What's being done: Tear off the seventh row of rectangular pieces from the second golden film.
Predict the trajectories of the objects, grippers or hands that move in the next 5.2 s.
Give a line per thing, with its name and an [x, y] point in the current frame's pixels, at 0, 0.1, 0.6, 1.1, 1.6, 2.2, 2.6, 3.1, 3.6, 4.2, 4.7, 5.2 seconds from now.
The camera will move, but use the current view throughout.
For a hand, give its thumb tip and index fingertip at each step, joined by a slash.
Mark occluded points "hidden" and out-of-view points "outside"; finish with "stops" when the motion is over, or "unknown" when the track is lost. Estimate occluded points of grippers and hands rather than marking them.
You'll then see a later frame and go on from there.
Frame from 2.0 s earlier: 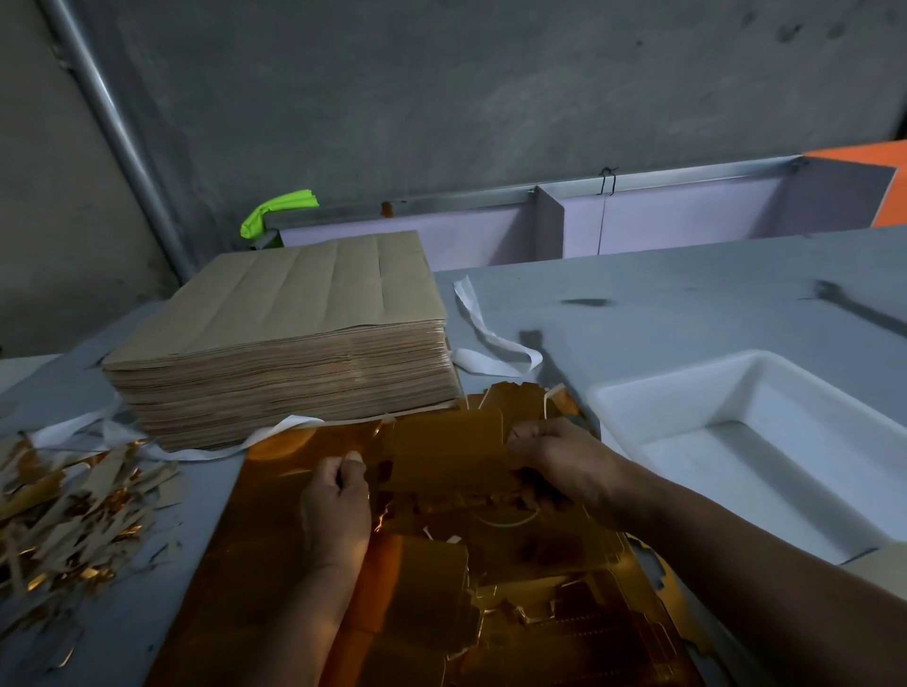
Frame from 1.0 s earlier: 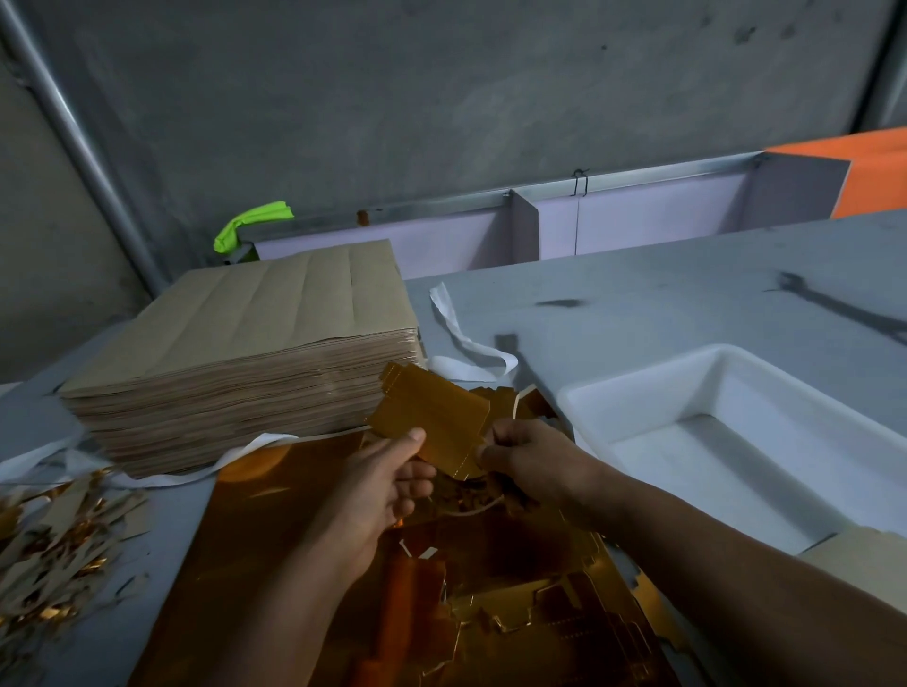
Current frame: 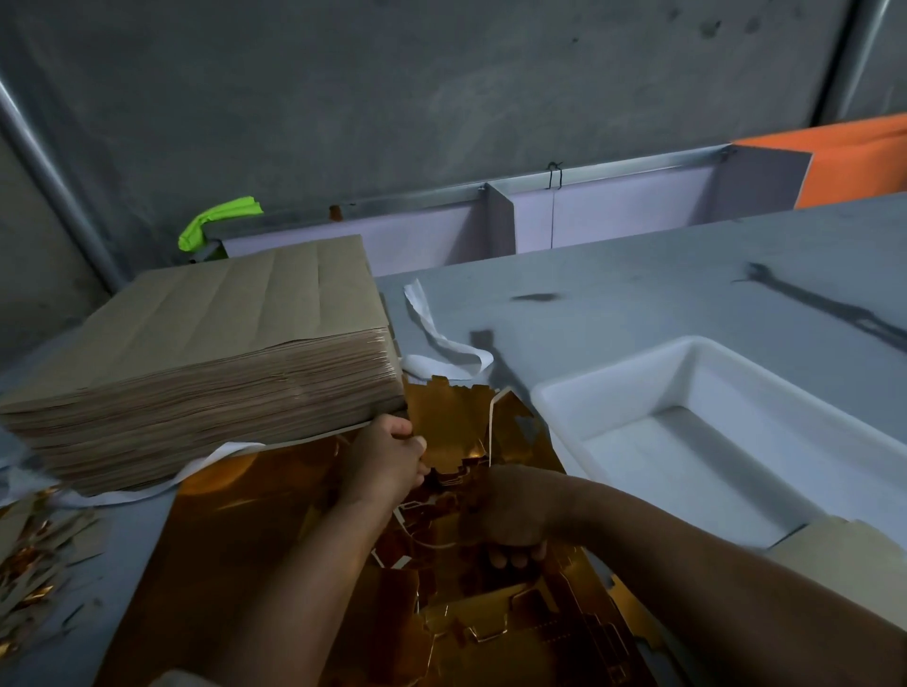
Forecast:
die-cut golden film sheet: [437, 588] [437, 587] [436, 584] [427, 590] [413, 610] [412, 605] [404, 605] [418, 589] [427, 585] [422, 599] stops
rectangular golden film piece: hidden hidden hidden hidden hidden hidden [356, 571] [385, 515] [408, 507] stops
left hand: [416, 433]/[408, 419] [419, 436]/[411, 422] [428, 426]/[416, 419] [348, 456]/[349, 452] [294, 506]/[288, 549] [308, 515]/[305, 528] [290, 472]/[296, 495] [315, 425]/[315, 453] [333, 430]/[340, 466] [337, 469]/[348, 507] stops
right hand: [456, 523]/[476, 548] [457, 525]/[475, 547] [455, 526]/[473, 546] [448, 526]/[470, 547] [450, 525]/[466, 540] [447, 524]/[455, 545] [443, 503]/[446, 522] [416, 452]/[432, 490] [434, 489]/[439, 498] [435, 498]/[448, 510] [438, 500]/[444, 508] [440, 501]/[440, 507]

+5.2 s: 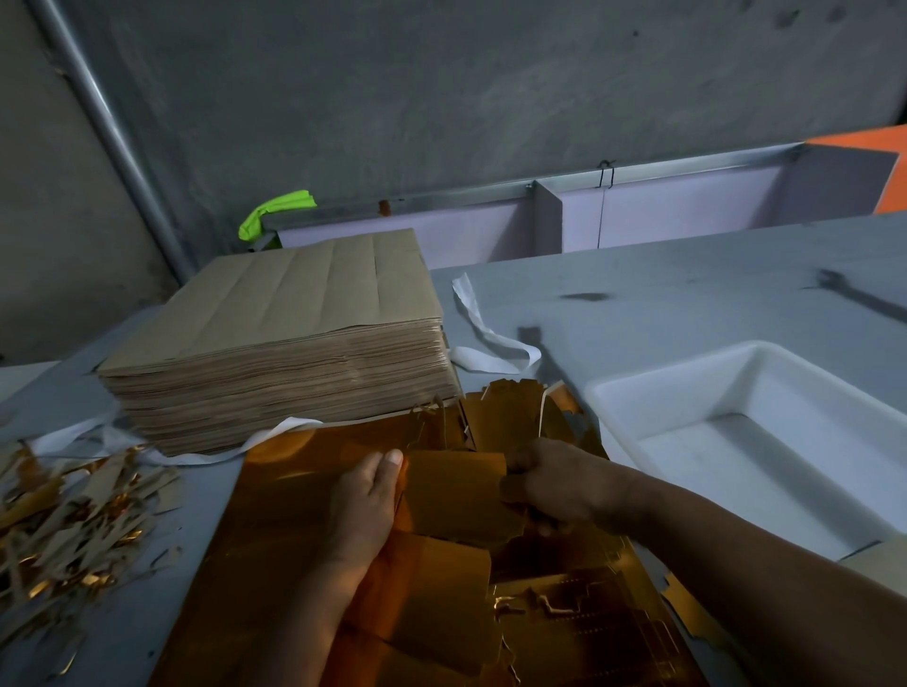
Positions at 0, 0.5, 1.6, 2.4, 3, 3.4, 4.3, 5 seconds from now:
die-cut golden film sheet: [475, 581] [474, 580] [476, 580] [487, 581] [493, 571] [498, 554] [500, 569] [499, 569]
rectangular golden film piece: [459, 496] [457, 493] [470, 476] [464, 430] [475, 407] [469, 382] [502, 410] [507, 419]
rectangular golden film piece: [427, 598] [428, 597] [429, 587] [445, 594] [449, 594] [459, 577] [461, 589] [459, 593]
left hand: [394, 447]/[404, 480] [395, 450]/[404, 481] [386, 453]/[396, 475] [368, 442]/[386, 452] [439, 423]/[444, 434] [457, 426]/[464, 416] [485, 428]/[472, 415] [477, 423]/[482, 421]
right hand: [492, 485]/[492, 491] [485, 477]/[486, 482] [496, 458]/[505, 465] [501, 427]/[514, 443] [504, 410]/[503, 427] [498, 422]/[493, 440] [510, 512]/[492, 510] [508, 520]/[488, 511]

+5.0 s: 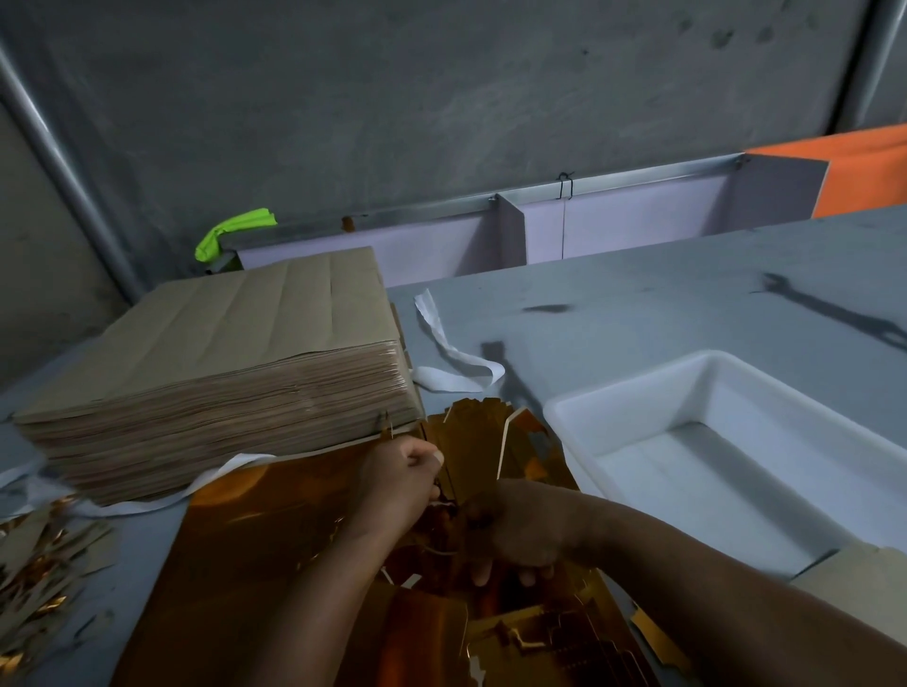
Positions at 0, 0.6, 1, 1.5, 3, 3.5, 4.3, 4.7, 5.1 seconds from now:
die-cut golden film sheet: [462, 609] [439, 626] [435, 627] [435, 626] [445, 612] [443, 615] [442, 614] [442, 610] [446, 606]
rectangular golden film piece: [419, 640] [400, 651] [398, 653] [396, 656] [415, 514] [415, 513] [421, 515] [415, 471] [423, 443]
left hand: [436, 449]/[442, 448] [336, 482]/[332, 493] [334, 513]/[327, 551] [357, 522]/[357, 545] [343, 480]/[362, 514] [341, 479]/[361, 507] [341, 485]/[357, 512] [332, 486]/[350, 510] [319, 478]/[336, 484]
right hand: [469, 555]/[450, 545] [449, 532]/[434, 532] [456, 563]/[453, 578] [459, 581]/[458, 594] [459, 498]/[467, 511] [459, 497]/[469, 510] [459, 480]/[464, 498] [474, 447]/[482, 468] [469, 434]/[485, 464]

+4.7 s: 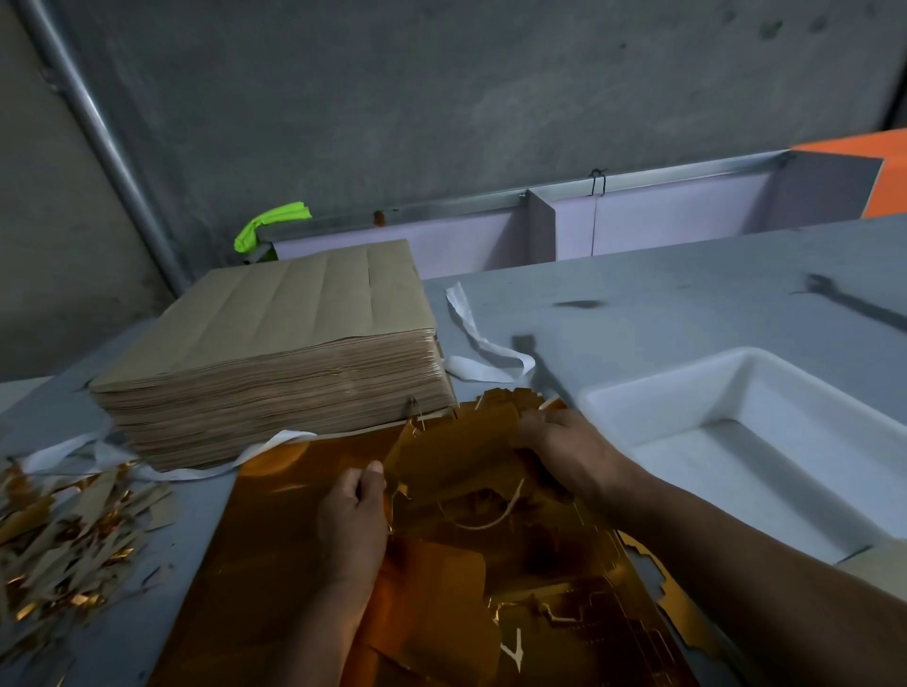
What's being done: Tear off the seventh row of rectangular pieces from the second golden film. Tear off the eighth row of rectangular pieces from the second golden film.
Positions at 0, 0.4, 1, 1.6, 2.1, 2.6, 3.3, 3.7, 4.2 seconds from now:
die-cut golden film sheet: [475, 581] [479, 577] [489, 573] [485, 570] [476, 577] [468, 590] [473, 585] [487, 568] [488, 560]
rectangular golden film piece: [453, 449] [462, 423] [438, 390] [495, 418] [499, 433] stops
rectangular golden film piece: [432, 605] [437, 611] hidden hidden hidden [428, 628] [436, 579] [458, 561] [470, 551]
left hand: [372, 462]/[388, 486] [360, 454]/[375, 461] [436, 427]/[446, 421] [469, 425]/[471, 428] [444, 418]/[454, 427] [386, 485]/[382, 518] [398, 451]/[409, 469] [433, 453]/[431, 478] [425, 463]/[430, 498]
right hand: [509, 430]/[517, 449] [505, 418]/[520, 446] [500, 430]/[496, 442] [514, 530]/[503, 525] [507, 518]/[505, 530] [479, 516]/[470, 519] [460, 506]/[474, 536] [487, 524]/[492, 538] [492, 511]/[504, 528]

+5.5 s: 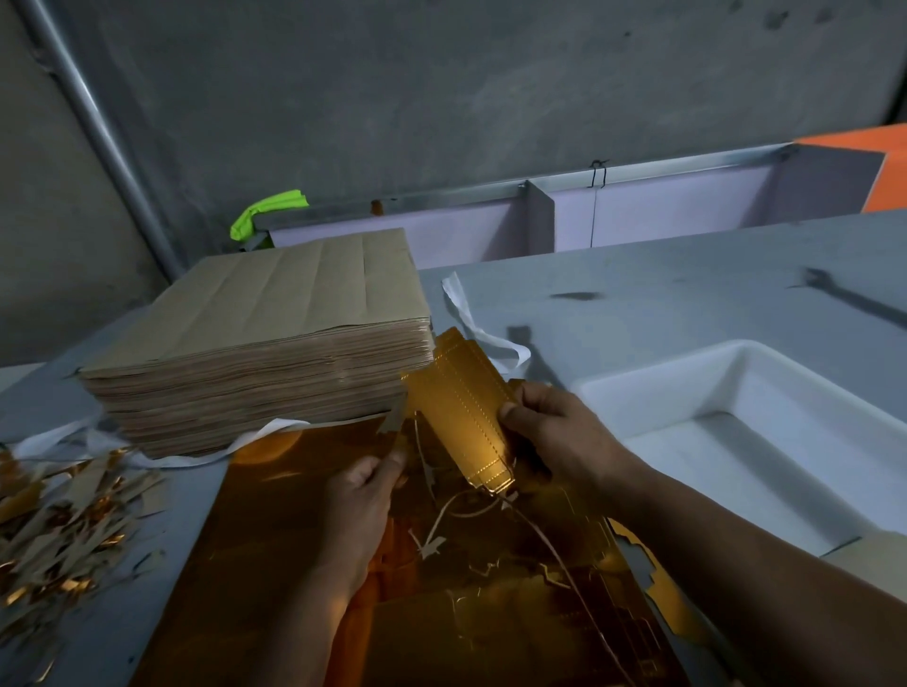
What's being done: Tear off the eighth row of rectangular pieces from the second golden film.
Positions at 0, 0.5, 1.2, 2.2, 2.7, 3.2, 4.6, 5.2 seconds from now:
die-cut golden film sheet: [489, 531] [493, 521] [510, 518] [505, 515] [500, 523] [498, 544] [510, 559] [506, 558]
rectangular golden film piece: [462, 411] [462, 407] [463, 392] [452, 384] [444, 382] [416, 375] [494, 424] [493, 429]
left hand: [399, 449]/[409, 476] [383, 431]/[377, 437] [515, 477]/[506, 448] [468, 428]/[474, 420] [467, 428]/[479, 422] [434, 414]/[431, 413] [485, 447]/[472, 439] [493, 453]/[478, 444]
right hand: [501, 401]/[511, 424] [499, 395]/[500, 412] [500, 391]/[501, 410] [477, 405]/[494, 440] [462, 481]/[481, 502] [467, 521]/[487, 536] [491, 578]/[525, 588] [489, 573]/[518, 578]

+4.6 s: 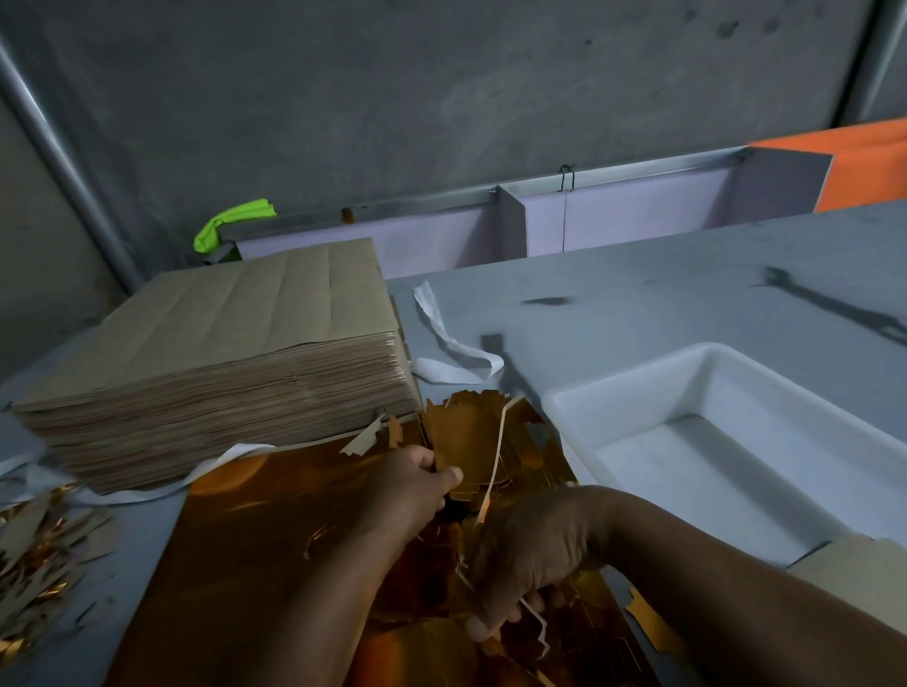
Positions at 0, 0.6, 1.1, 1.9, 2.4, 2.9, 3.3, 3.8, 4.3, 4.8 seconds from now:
die-cut golden film sheet: [482, 588] [478, 587] [481, 584] [456, 577] [431, 582] [411, 561] [413, 569] [405, 514] [412, 480] [419, 491]
left hand: [457, 465]/[444, 456] [464, 471]/[449, 462] [473, 511]/[487, 516] [426, 499]/[428, 507] [336, 461]/[344, 460] [349, 513]/[340, 508] [358, 517]/[355, 497] [361, 448]/[368, 434] [374, 407]/[381, 412] [376, 411]/[407, 428]
right hand: [463, 610]/[498, 619] [460, 605]/[491, 609] [462, 614]/[485, 629] [459, 413]/[466, 447] [475, 482]/[465, 471] [434, 609]/[474, 567] [472, 569]/[469, 555] [467, 537]/[476, 551] [442, 509]/[439, 504] [449, 491]/[455, 498]

